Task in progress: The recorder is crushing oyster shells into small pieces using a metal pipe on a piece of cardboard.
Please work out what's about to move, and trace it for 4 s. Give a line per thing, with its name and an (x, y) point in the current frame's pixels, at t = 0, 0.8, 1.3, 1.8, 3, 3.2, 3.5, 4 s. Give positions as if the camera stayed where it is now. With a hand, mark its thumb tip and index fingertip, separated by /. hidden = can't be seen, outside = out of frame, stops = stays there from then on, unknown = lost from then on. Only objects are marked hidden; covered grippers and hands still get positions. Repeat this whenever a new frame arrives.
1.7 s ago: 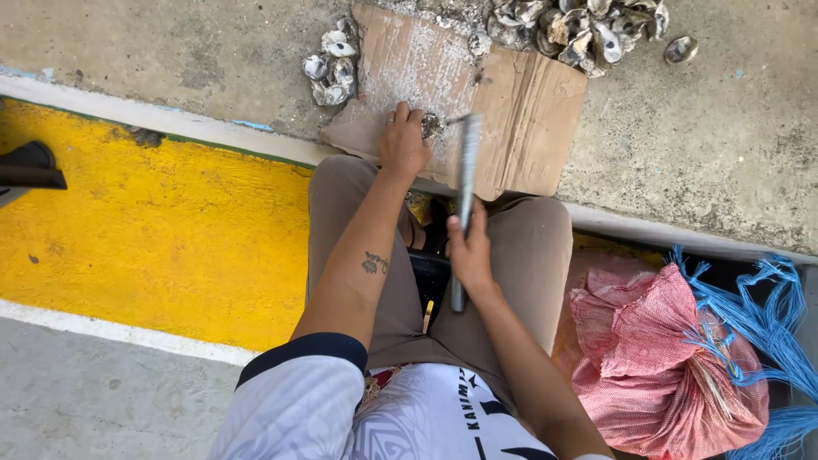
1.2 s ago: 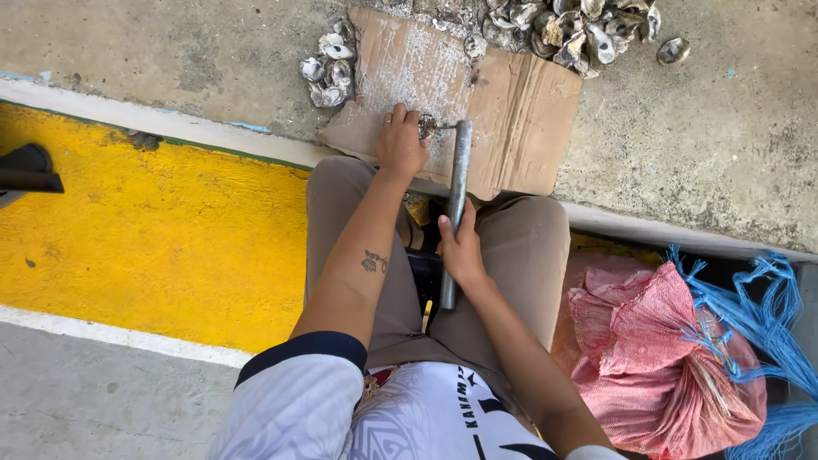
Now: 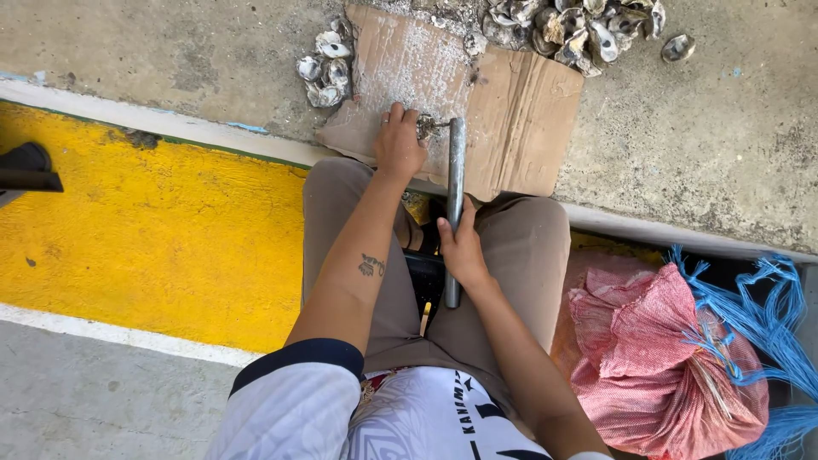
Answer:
metal pipe with a nail: (455, 212) (470, 200) (476, 201) (455, 212) (455, 212) (468, 209) (452, 217) (477, 202)
right hand: (443, 217)/(466, 192) (453, 216)/(478, 191) (458, 213)/(483, 190) (449, 215)/(461, 193) (447, 215)/(455, 197) (460, 214)/(470, 195) (442, 219)/(462, 194) (457, 220)/(485, 195)

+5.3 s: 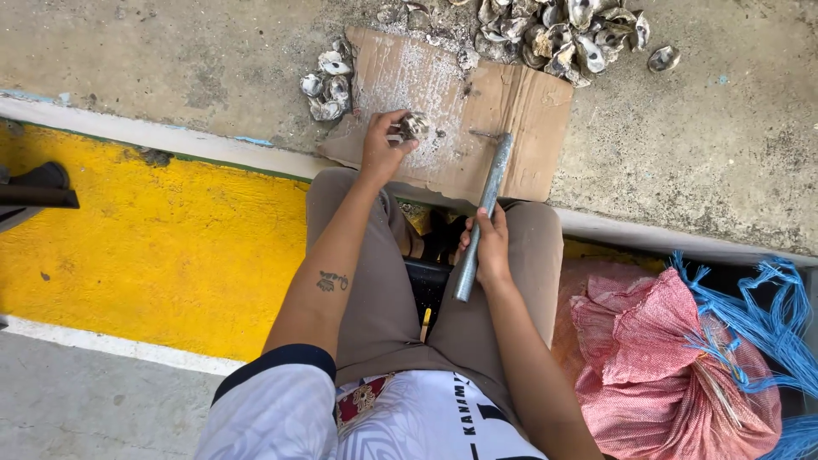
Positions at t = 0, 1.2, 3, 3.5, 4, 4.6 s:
metal pipe with a nail: (484, 215) (481, 210) (463, 197) (464, 208) (472, 209) (471, 216)
oyster shell: (410, 126) (184, 69) hidden hidden hidden hidden
oyster shell: hidden hidden hidden (508, 57) (419, 149) (418, 146)
left hand: (415, 147)/(408, 115) (164, 37)/(164, 25) outside (484, 56)/(478, 53) (411, 160)/(414, 152) (429, 163)/(417, 140)
right hand: (480, 209)/(483, 200) (471, 207)/(482, 195) (449, 200)/(457, 187) (449, 204)/(458, 193) (461, 220)/(470, 199) (462, 223)/(468, 205)

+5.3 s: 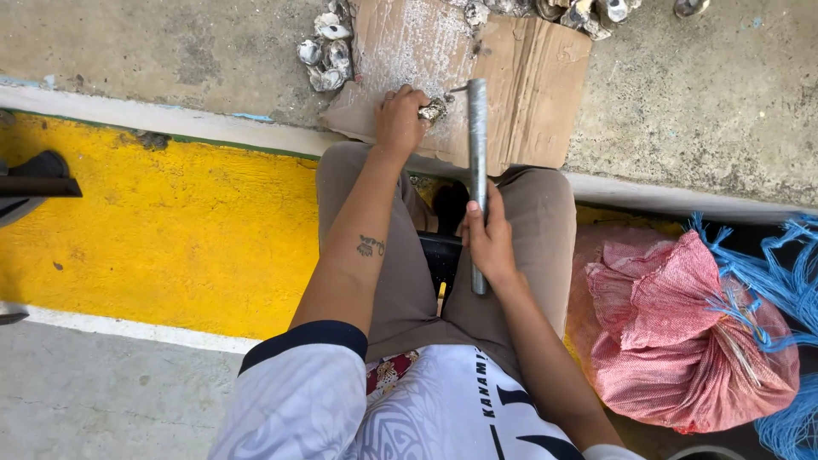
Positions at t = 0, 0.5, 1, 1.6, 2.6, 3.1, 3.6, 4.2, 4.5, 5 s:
left hand: (427, 123)/(427, 103) (427, 123)/(427, 103) (426, 128)/(425, 108) (425, 126)/(425, 106) (423, 126)/(424, 105) (423, 126)/(424, 105) (423, 127)/(425, 105) (425, 124)/(423, 105) (415, 103)/(423, 88) (418, 119)/(412, 101)

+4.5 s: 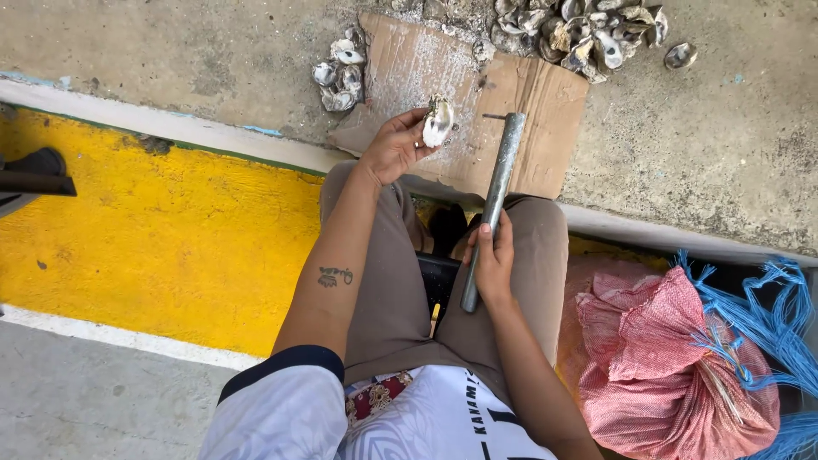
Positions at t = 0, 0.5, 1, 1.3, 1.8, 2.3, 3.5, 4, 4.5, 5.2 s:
metal pipe with a nail: (492, 211) (475, 205) (476, 194) (469, 202) (477, 197) (478, 196) (478, 194) (487, 206) (482, 207) (476, 204)
left hand: (424, 125)/(432, 111) (424, 140)/(419, 123) (427, 141)/(422, 127) (427, 141)/(421, 128) (427, 142)/(421, 128) (426, 141)/(420, 128) (425, 140)/(421, 125) (428, 130)/(428, 117) (421, 126)/(442, 111) (417, 136)/(431, 120)
right hand: (485, 225)/(494, 204) (467, 218)/(478, 198) (464, 214)/(480, 192) (460, 215)/(475, 194) (462, 217)/(482, 196) (459, 214)/(476, 194) (461, 215)/(479, 193) (487, 211)/(487, 198) (484, 208)/(481, 198) (471, 209)/(479, 195)

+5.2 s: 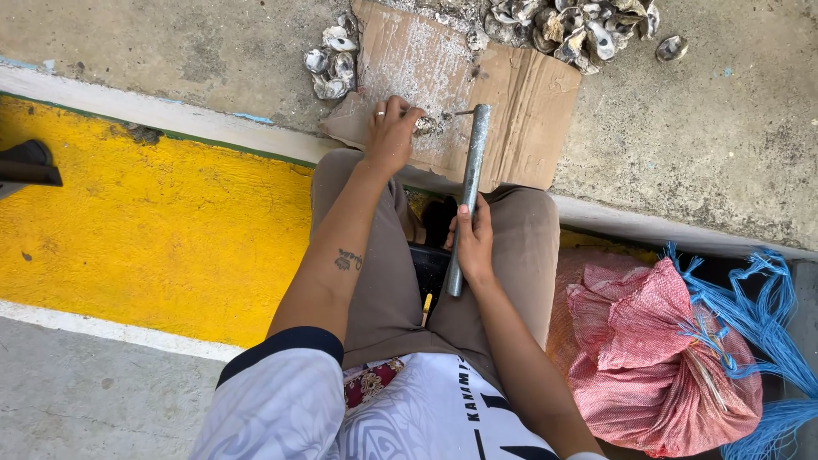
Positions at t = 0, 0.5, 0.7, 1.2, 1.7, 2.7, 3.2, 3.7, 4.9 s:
metal pipe with a nail: (468, 199) (469, 199) (468, 197) (452, 205) (458, 199) (467, 195) (448, 205) (452, 202) (447, 207)
left hand: (408, 131)/(422, 115) (422, 147)/(414, 114) stops
right hand: (463, 205)/(471, 191) (463, 208)/(471, 193) (461, 210)/(465, 192) (447, 213)/(459, 196) (451, 212)/(465, 192) (449, 212)/(461, 198) (443, 212)/(454, 196) (447, 213)/(460, 195) (445, 214)/(452, 200)

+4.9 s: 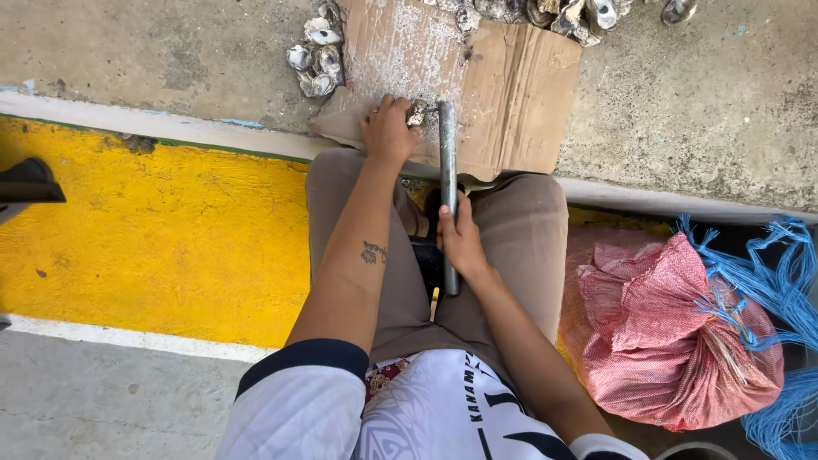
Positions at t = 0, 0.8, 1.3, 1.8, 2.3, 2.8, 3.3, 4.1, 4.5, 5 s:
metal pipe with a nail: (449, 198) (453, 196) (450, 201) (453, 197) (471, 189) (478, 186) (460, 194) (472, 186) (463, 186) (446, 201)
right hand: (447, 206)/(454, 190) (447, 209)/(458, 191) (443, 209)/(453, 191) (451, 208)/(458, 191) (460, 210)/(468, 188) (462, 210)/(472, 187) (448, 212)/(462, 192) (456, 209)/(471, 186) (450, 210)/(464, 187) (444, 210)/(457, 189)

